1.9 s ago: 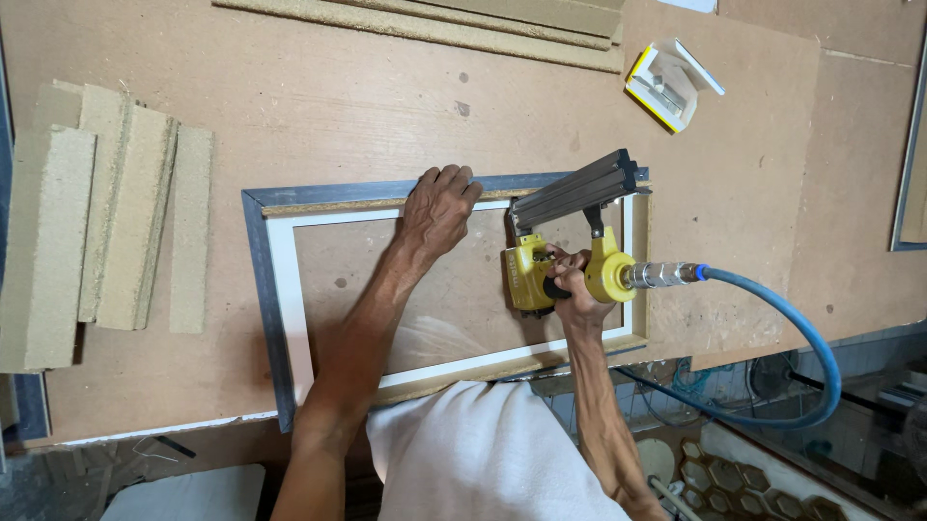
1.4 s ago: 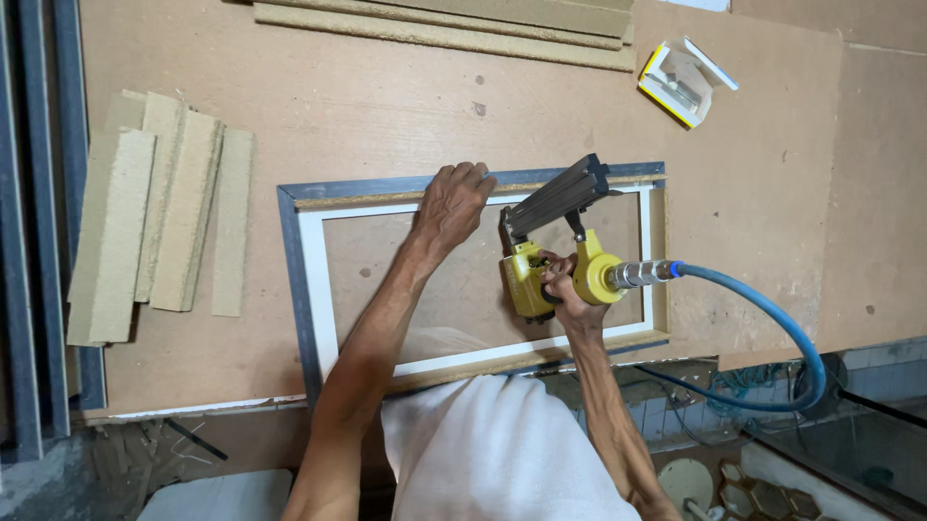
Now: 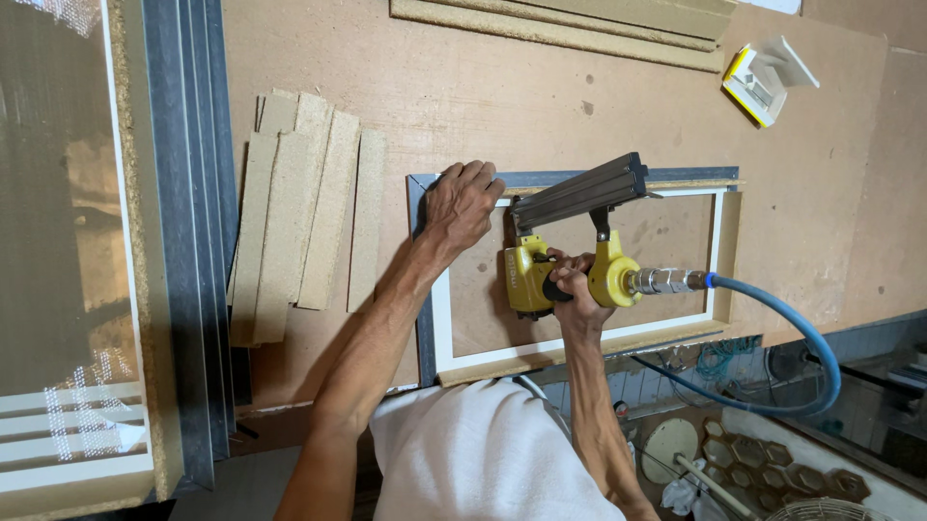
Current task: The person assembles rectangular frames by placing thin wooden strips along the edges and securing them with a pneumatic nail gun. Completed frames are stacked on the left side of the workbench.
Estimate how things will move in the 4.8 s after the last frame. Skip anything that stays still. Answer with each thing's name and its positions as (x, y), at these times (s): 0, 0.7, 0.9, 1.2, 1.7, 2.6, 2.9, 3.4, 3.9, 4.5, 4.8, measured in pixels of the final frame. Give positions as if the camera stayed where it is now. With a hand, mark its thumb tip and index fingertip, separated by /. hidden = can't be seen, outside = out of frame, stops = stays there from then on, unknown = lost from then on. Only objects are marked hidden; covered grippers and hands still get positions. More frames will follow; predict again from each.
yellow pneumatic nail gun: (562, 249) (635, 254) (635, 242) (623, 227) (612, 223) (591, 203) (526, 184) (520, 181) (520, 201) (508, 249) (508, 248)
short wooden strip: (366, 220) (366, 220) (370, 190) (371, 202) (427, 264) (434, 258) (436, 247) (435, 246) (432, 241) stops
left hand: (478, 194)/(490, 188) (503, 181)/(514, 169) (393, 214)/(384, 187) (378, 228)/(352, 215) (423, 261)/(411, 249) (437, 257)/(428, 248) (442, 254)/(423, 239) (447, 255)/(426, 240) (443, 244)/(425, 232) (437, 274)/(429, 264) (435, 275)/(424, 263)
right hand: (569, 272)/(578, 264) (639, 266)/(652, 256) (639, 249)/(647, 239) (626, 232)/(633, 223) (609, 228)/(613, 223) (600, 214)/(607, 205) (543, 187)/(550, 189) (540, 185)/(546, 185) (539, 207)/(545, 208) (532, 253)/(532, 251) (531, 251)/(534, 247)

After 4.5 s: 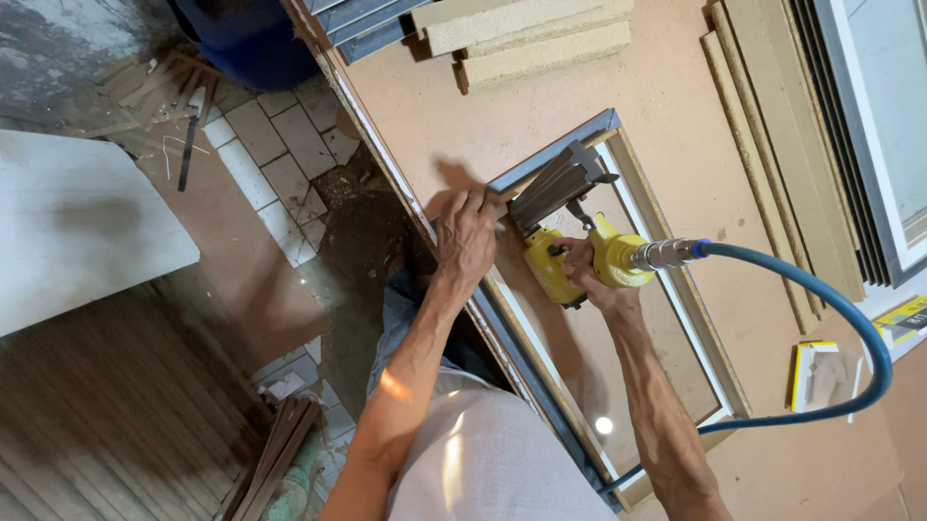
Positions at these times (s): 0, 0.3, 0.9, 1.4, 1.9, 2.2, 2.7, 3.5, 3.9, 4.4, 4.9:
yellow pneumatic nail gun: (574, 237) (575, 237) (642, 354) outside outside stops
gray and white picture frame: (597, 307) (597, 307) (578, 314) (562, 320) (593, 335) (623, 298) outside outside outside stops
gray and white picture frame: (886, 123) (886, 123) (886, 123) (886, 123) (886, 123) (886, 123) (886, 123) (886, 123) (886, 123) (886, 123) outside
short wooden strip: (524, 185) (523, 185) (517, 180) (492, 171) (529, 199) (471, 200) outside outside outside hidden hidden
left hand: (484, 219)/(488, 206) (480, 219)/(486, 202) (487, 205)/(492, 194) (496, 194)/(500, 173) (587, 237)/(605, 182) (504, 221)/(537, 122) outside outside outside (515, 202)/(513, 198) (504, 201)/(506, 193)
right hand: (576, 269)/(581, 265) (578, 266)/(586, 264) (630, 379)/(634, 381) outside (574, 443)/(560, 430) (665, 421)/(647, 394) outside outside (719, 217)/(719, 213) (909, 289)/(908, 288) (924, 249)/(909, 260)

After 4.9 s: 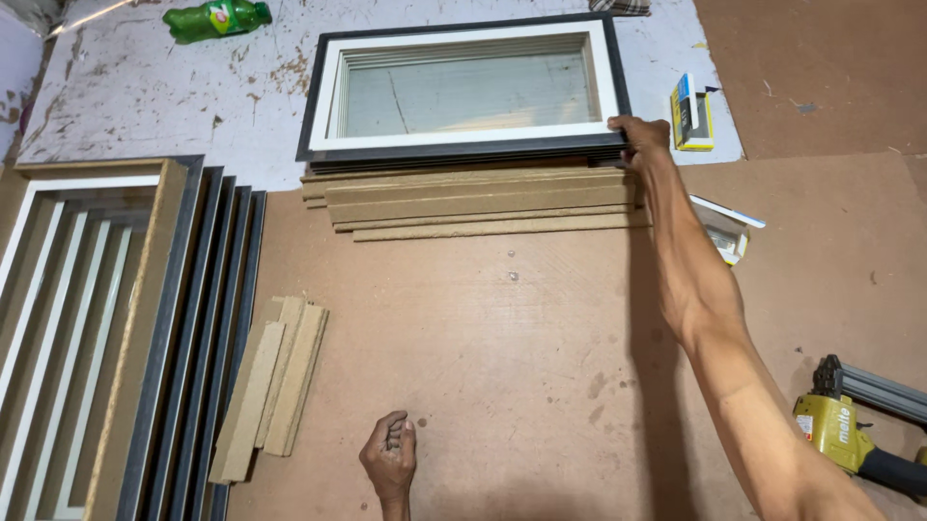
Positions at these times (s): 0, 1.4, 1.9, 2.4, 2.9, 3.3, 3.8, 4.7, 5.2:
yellow pneumatic nail gun: (860, 434) (860, 434) (860, 434) (891, 433) (854, 396) (838, 403) (839, 405) (832, 402) (735, 394)
gray and white picture frame: (466, 87) (557, 395) (539, 424) stops
long wooden strip: (500, 227) (500, 227) (500, 227) (494, 259) (493, 267) (522, 299) (534, 338) stops
left hand: (405, 422)/(401, 414) (380, 386)/(365, 387) (448, 319)/(442, 306) (494, 258)/(488, 255) (490, 265)/(494, 258) (522, 300)/(522, 290) (525, 340)/(536, 328) (560, 338)/(576, 327) (561, 338)/(578, 328)
right hand: (601, 114)/(610, 122) (720, 499)/(715, 464) (882, 460)/(875, 455) (920, 439)/(926, 439) (876, 408)/(889, 406) (825, 397)/(841, 398) (825, 391)/(829, 392) (827, 400)/(839, 406) (748, 399)/(757, 400)

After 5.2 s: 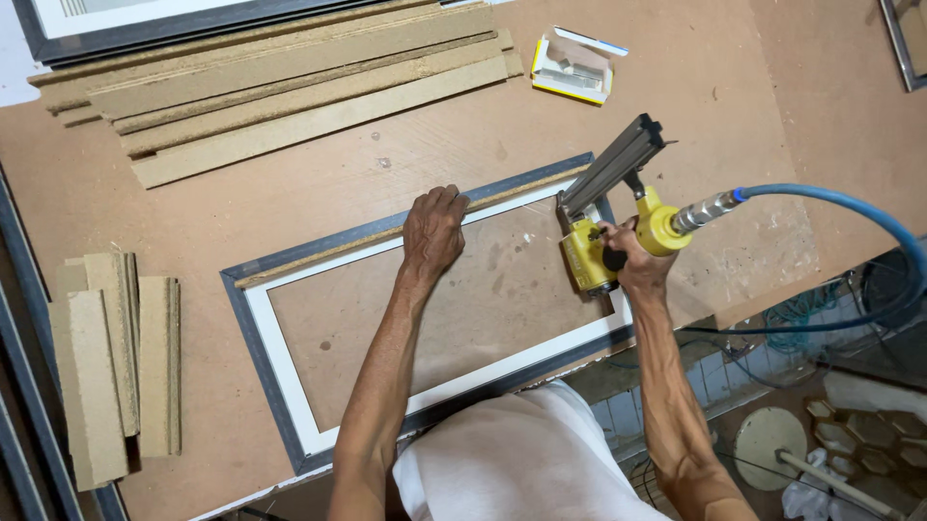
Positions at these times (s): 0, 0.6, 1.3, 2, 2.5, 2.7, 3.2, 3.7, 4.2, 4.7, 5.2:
yellow pneumatic nail gun: (611, 226) (597, 224) (516, 252) (505, 250) (448, 270) (404, 279) (389, 286) (409, 287) (477, 263) (453, 251) (426, 271)
long wooden strip: (414, 227) (408, 233) (416, 225) (419, 224) (411, 222) (405, 222) (408, 223) (412, 223) (420, 206) stops
short wooden strip: (158, 365) (158, 365) (158, 365) (158, 365) (158, 365) (158, 365) (158, 365) (158, 365) (158, 365) (176, 352) (262, 366)
left hand: (448, 215)/(463, 200) (450, 216)/(464, 203) (420, 224)/(434, 208) (411, 229)/(427, 215) (330, 250)/(335, 241) (313, 247)/(336, 235) (337, 252)/(349, 243) (340, 249)/(353, 234) (256, 294)/(228, 274) (208, 348)/(193, 335) (275, 356)/(259, 347)
right hand: (620, 229)/(628, 227) (610, 232)/(614, 233) (527, 263)/(530, 258) (522, 264)/(523, 258) (462, 270)/(464, 265) (424, 280)/(425, 274) (417, 293)/(421, 286) (437, 300)/(441, 290) (501, 265)/(508, 251) (466, 250)/(466, 242) (431, 273)/(436, 266)

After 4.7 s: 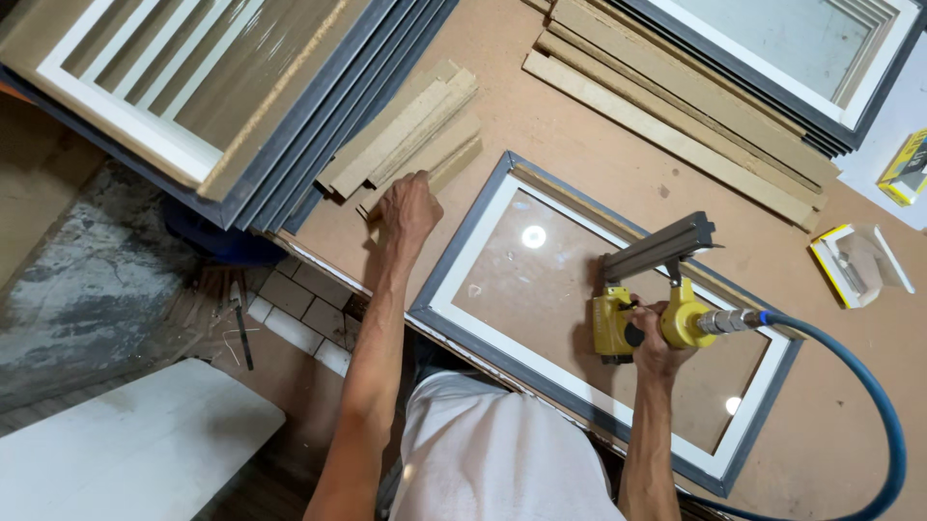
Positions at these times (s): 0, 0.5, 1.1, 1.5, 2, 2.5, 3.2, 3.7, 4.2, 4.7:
yellow pneumatic nail gun: (647, 300) (618, 290) (627, 285) (574, 211) (568, 205) (567, 217) (532, 258) (537, 262) (761, 392) outside
gray and white picture frame: (608, 318) (608, 318) (608, 318) (608, 318) (608, 318) (608, 318) (608, 318) (608, 318) (599, 310) (589, 317)
long wooden strip: (655, 250) (655, 250) (655, 250) (655, 250) (655, 250) (655, 250) (655, 250) (655, 250) (644, 249) (632, 250)
short wooden strip: (432, 177) (467, 236) (472, 233) (476, 231) (478, 233) (480, 232) (471, 237) (475, 237) (470, 233) (455, 216)
left hand: (425, 195)/(426, 179) (457, 241)/(456, 226) (468, 239)/(470, 228) (480, 248)/(473, 223) (483, 248)/(476, 226) (484, 244)/(479, 224) (453, 284)/(453, 262) (454, 284)/(452, 266) (455, 257)/(452, 249) (433, 256)/(417, 254)
right hand: (647, 310)/(656, 305) (614, 298)/(623, 297) (626, 296)/(635, 291) (584, 228)/(593, 226) (583, 220)/(586, 221) (581, 233)/(587, 238) (547, 282)/(550, 278) (553, 288)/(560, 288) (775, 413)/(791, 405) outside

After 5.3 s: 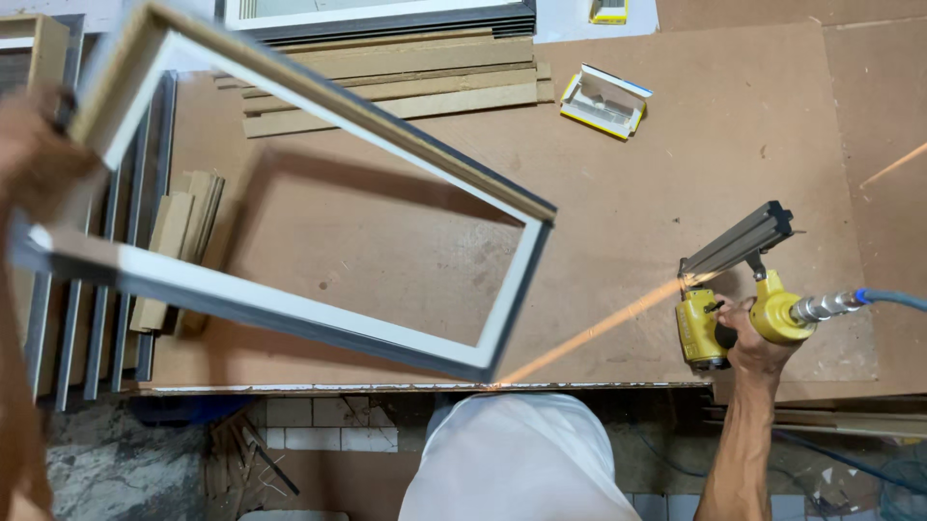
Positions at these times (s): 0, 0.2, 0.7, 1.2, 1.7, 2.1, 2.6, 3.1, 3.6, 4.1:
yellow pneumatic nail gun: (736, 301) (737, 296) (752, 301) (745, 309) (749, 312) (744, 316) (753, 319) (742, 313) (601, 259) (588, 249)
gray and white picture frame: (282, 210) (242, 152) (466, 276) (425, 299) stops
long wooden strip: (355, 113) (402, 127) (467, 370) (437, 378) stops
short wooden strip: (101, 101) (251, 138) (630, 230) (606, 277) stops
long wooden strip: (406, 106) (406, 106) (406, 106) (392, 114) (404, 150) (414, 219) (428, 228) (426, 225) (429, 229) (429, 235)
left hand: (116, 153)/(88, 89) (245, 107)/(227, 47) (641, 219)/(645, 227) (410, 121)/(419, 96) (417, 149)/(422, 147) (429, 216)/(435, 210) (437, 222)/(451, 213) (434, 223)/(453, 209) (438, 227)/(457, 211) (442, 231)/(460, 214)
right hand: (730, 305)/(751, 307) (735, 306)/(758, 301) (757, 302)/(768, 313) (758, 302)/(764, 314) (764, 307)/(774, 315) (749, 318)/(764, 318) (760, 318)/(779, 321) (751, 318)/(765, 321) (606, 274)/(612, 272) (596, 264)/(600, 260)

